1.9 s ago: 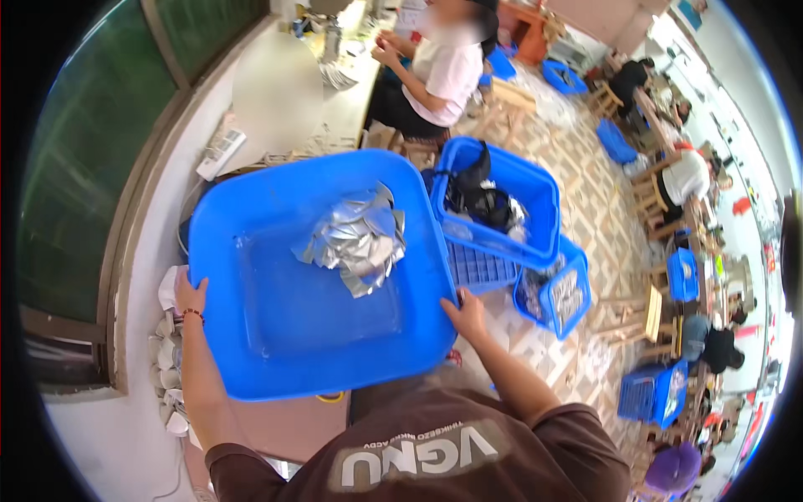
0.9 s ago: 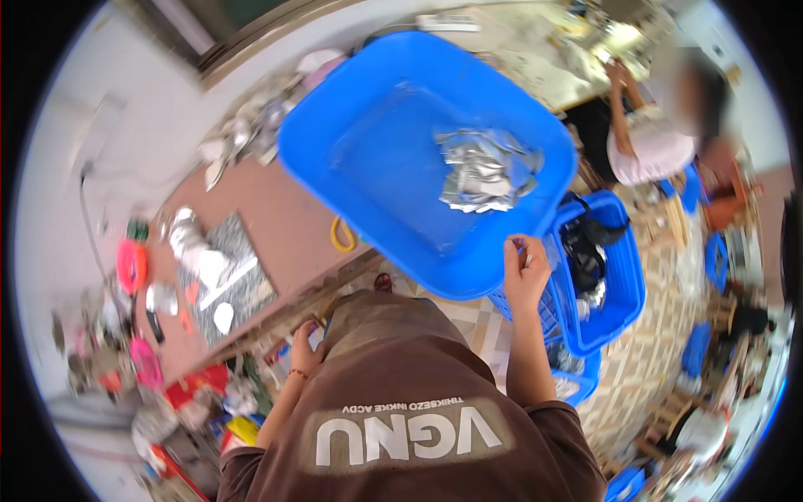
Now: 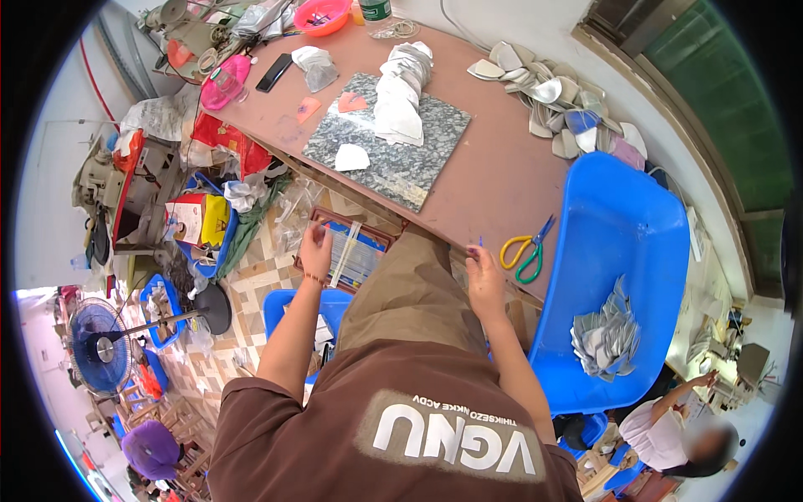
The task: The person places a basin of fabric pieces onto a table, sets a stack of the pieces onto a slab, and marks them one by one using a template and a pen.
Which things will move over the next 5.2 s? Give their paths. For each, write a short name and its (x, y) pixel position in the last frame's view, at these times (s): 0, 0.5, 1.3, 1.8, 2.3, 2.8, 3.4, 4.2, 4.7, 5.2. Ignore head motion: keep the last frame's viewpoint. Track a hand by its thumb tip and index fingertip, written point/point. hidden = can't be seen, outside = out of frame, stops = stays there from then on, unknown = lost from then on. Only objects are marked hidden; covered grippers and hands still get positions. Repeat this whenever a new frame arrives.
blue-tipped pen: hidden (471, 206) (479, 212) (497, 226) (465, 184) (430, 140) (426, 134) (427, 145) (442, 165) (439, 168)
silver fabric piece: hidden hidden hidden hidden hidden (397, 132) (386, 139) (390, 144) (403, 159) (402, 162)
left hand: (329, 234)/(320, 224) (341, 134)/(341, 134) (343, 134)/(342, 134) (347, 146)/(349, 134) (350, 151)/(352, 136) (386, 150)/(382, 113) (376, 140)/(381, 123) (347, 178)/(353, 154) (359, 194)/(368, 157) (352, 188)/(365, 150)
right hand: (470, 257)/(472, 247) (456, 219)/(462, 200) (462, 224)/(467, 207) (484, 234)/(496, 218) (461, 164)/(472, 163) (401, 154)/(418, 141) (392, 156)/(410, 135) (402, 157)/(412, 151) (420, 177)/(425, 174) (418, 182)/(425, 176)

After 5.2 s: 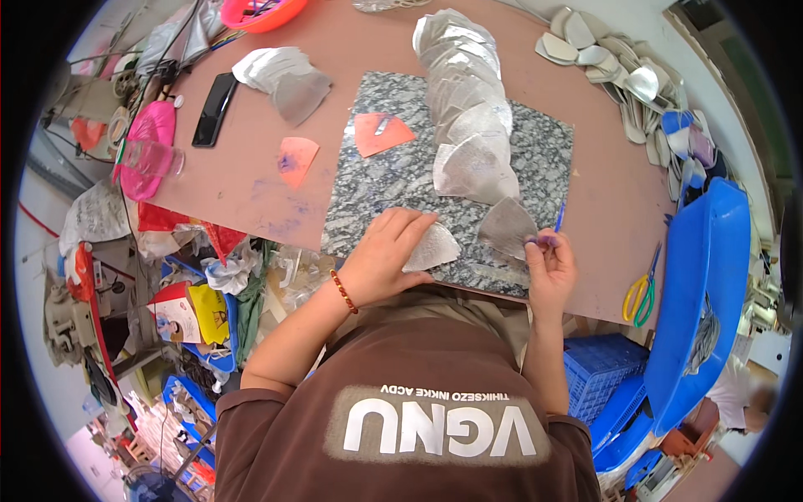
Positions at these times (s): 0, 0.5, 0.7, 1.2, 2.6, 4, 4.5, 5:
blue-tipped pen: (557, 223) (549, 232) (546, 234) (540, 242) (542, 267) (549, 263) (531, 259) (502, 264)
orange slotted template: (381, 133) (381, 133) (381, 133) (381, 133) (378, 144) (471, 252) stops
small stack of silver fabric pieces: (430, 247) (430, 247) (437, 246) (420, 236) (369, 182) stops
silver fabric piece: (508, 228) (496, 243) (499, 243) (490, 245) (470, 253) hidden hidden hidden
left hand: (426, 278)/(437, 216) (424, 277)/(431, 218) (432, 276)/(438, 221) (421, 269)/(412, 218) (351, 148)/(369, 136) (443, 276)/(459, 267) stops
right hand: (527, 247)/(539, 239) (517, 257)/(527, 241) (514, 258)/(524, 243) (504, 263)/(514, 250) (505, 282)/(535, 252) (541, 251)/(533, 246) (513, 250)/(506, 251) (475, 253)/(484, 249)

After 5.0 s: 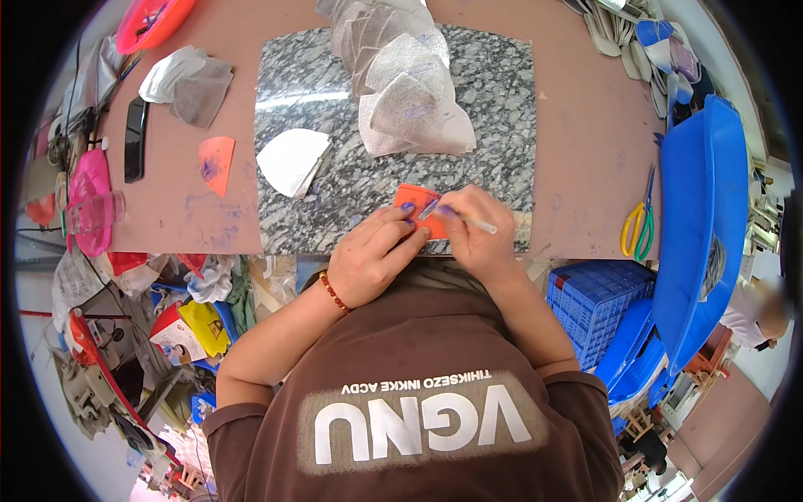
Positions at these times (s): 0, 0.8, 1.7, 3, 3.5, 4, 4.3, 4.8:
blue-tipped pen: (467, 220) (422, 196) (332, 158) (474, 201) (439, 220) (402, 204) (457, 186) (420, 221)
orange slotted template: (422, 211) (359, 258) (255, 241) (408, 209) (398, 205) (307, 209) (350, 212) (340, 195)
silver fabric piece: hidden (408, 214) (430, 117) stops
silver fabric piece: hidden hidden (311, 164) hidden hidden (397, 214) (411, 192) (403, 210)
left hand: (408, 247)/(422, 231) (353, 268)/(355, 266) (255, 257)/(245, 245) (393, 242)/(409, 222) (396, 240)/(413, 228) (292, 230)/(291, 218) (335, 232)/(338, 224) (313, 213)/(317, 195)
right hand: (431, 212)/(442, 206) (416, 204)/(422, 181) (333, 174)/(342, 155) (448, 195)/(444, 197) (406, 221)/(418, 217) (410, 219)/(411, 194) (433, 203)/(443, 186) (418, 230)/(416, 217)

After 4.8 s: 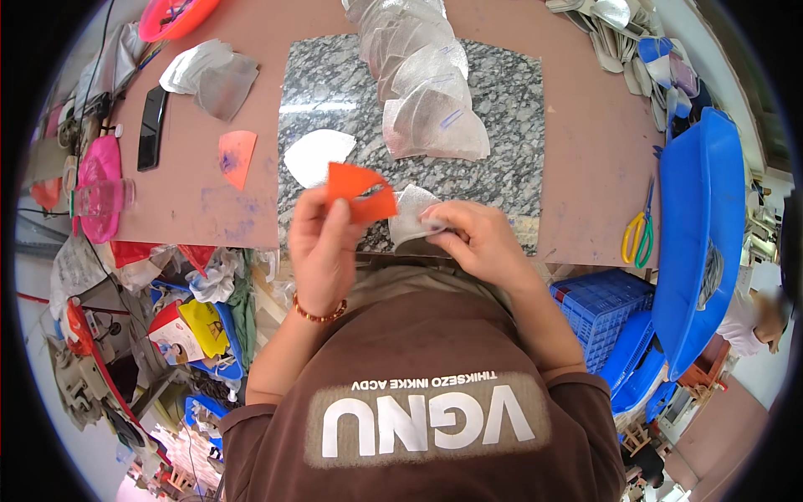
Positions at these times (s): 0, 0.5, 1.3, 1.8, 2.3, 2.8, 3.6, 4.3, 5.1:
blue-tipped pen: (433, 223) (514, 103) (519, 211) (461, 219) (466, 223) (418, 218) (508, 115) (492, 144) (470, 222)
orange slotted template: (360, 193) (425, 221) (426, 218) (422, 217) (424, 218) (361, 259) (367, 221) (427, 215) (423, 216)
silver fabric piece: (417, 213) (463, 120) (482, 120) (482, 120) (482, 120) (482, 120) (492, 143) hidden hidden
silver fabric piece: hidden hidden hidden hidden hidden (412, 217) (493, 138) (439, 120) (439, 120)
left hand: (332, 209)/(337, 193) (398, 236)/(409, 226) (413, 247)/(423, 234) (413, 247)/(421, 234) (410, 249)/(422, 234) (358, 269)/(363, 256) (350, 231)/(360, 214) (411, 244)/(424, 229) (409, 245)/(423, 235)
right hand: (431, 232)/(430, 220) (480, 126)/(502, 98) (493, 200)/(478, 206) (433, 212)/(437, 211) (437, 215)/(444, 214) (420, 228)/(425, 198) (493, 132)/(501, 111) (471, 150)/(480, 138) (438, 211)/(441, 212)

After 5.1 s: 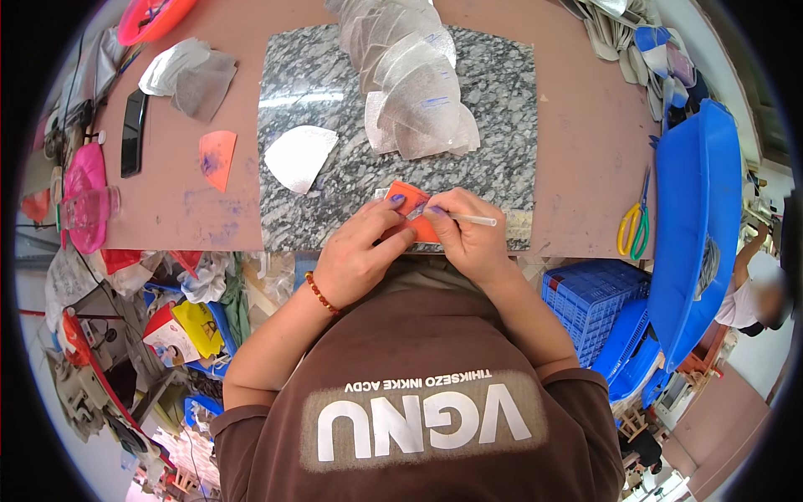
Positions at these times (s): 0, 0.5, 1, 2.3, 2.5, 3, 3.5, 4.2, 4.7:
blue-tipped pen: (462, 217) (456, 229) (416, 209) (512, 191) (472, 200) (441, 225) (406, 205) (307, 152) (493, 190)
orange slotted template: (413, 211) (412, 210) (303, 218) (411, 212) (411, 212) (401, 207) (376, 270) (347, 267) (397, 226)
small stack of silver fabric pieces: (300, 157) (300, 157) (300, 157) (300, 157) (300, 157) (300, 157) (300, 157) (297, 167) (397, 197)
silver fabric piece: hidden hidden (399, 219) (440, 102) (440, 102) (440, 102) (440, 102) hidden hidden
silver fabric piece: hidden hidden hidden hidden hidden hidden (406, 225) (441, 105) (441, 105)
left hand: (398, 241)/(413, 232) (400, 244)/(410, 232) (286, 235)/(279, 228) (406, 244)/(410, 229) (405, 244)/(413, 228) (405, 246)/(410, 229) (362, 294)/(370, 285) (339, 285)/(339, 282) (382, 248)/(389, 235)
right hand: (428, 207)/(430, 207) (419, 226)/(428, 220) (415, 222)/(418, 195) (493, 183)/(471, 188) (445, 196)/(438, 201) (407, 228)/(415, 218) (415, 218)/(418, 194) (323, 162)/(330, 141) (469, 203)/(482, 182)

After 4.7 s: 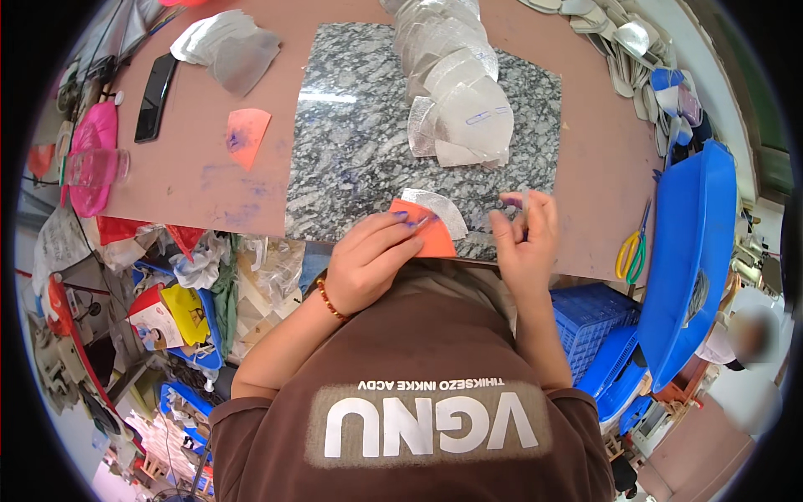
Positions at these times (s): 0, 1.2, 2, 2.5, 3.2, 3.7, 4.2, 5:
blue-tipped pen: (514, 207) (473, 225) (428, 226) (545, 115) (495, 217) (462, 246) (435, 208) (430, 206)
orange slotted template: (423, 230) (426, 215) (363, 231) (429, 220) (432, 220) (423, 217) (413, 271) (383, 151)
small stack of silver fabric pieces: (438, 211) (438, 211) (438, 211) (438, 211) (438, 211) (438, 211) (438, 211) (419, 222)
silver fabric piece: hidden hidden (420, 218) (500, 132) (497, 117) (497, 117) (497, 117) hidden
silver fabric piece: hidden hidden hidden hidden hidden hidden (424, 218) (499, 117)
left hand: (404, 250)/(415, 238) (425, 248)/(436, 233) (351, 251)/(357, 235) (416, 251)/(432, 230) (420, 250)/(437, 234) (419, 251)/(434, 234) (390, 289)/(411, 279) (367, 168)/(370, 146)
right hand: (491, 216)/(505, 198) (437, 218)/(448, 211) (442, 228)/(444, 216) (518, 137)/(536, 111) (475, 213)/(467, 216) (429, 242)/(434, 234) (433, 220)/(443, 199) (430, 219)/(441, 201)

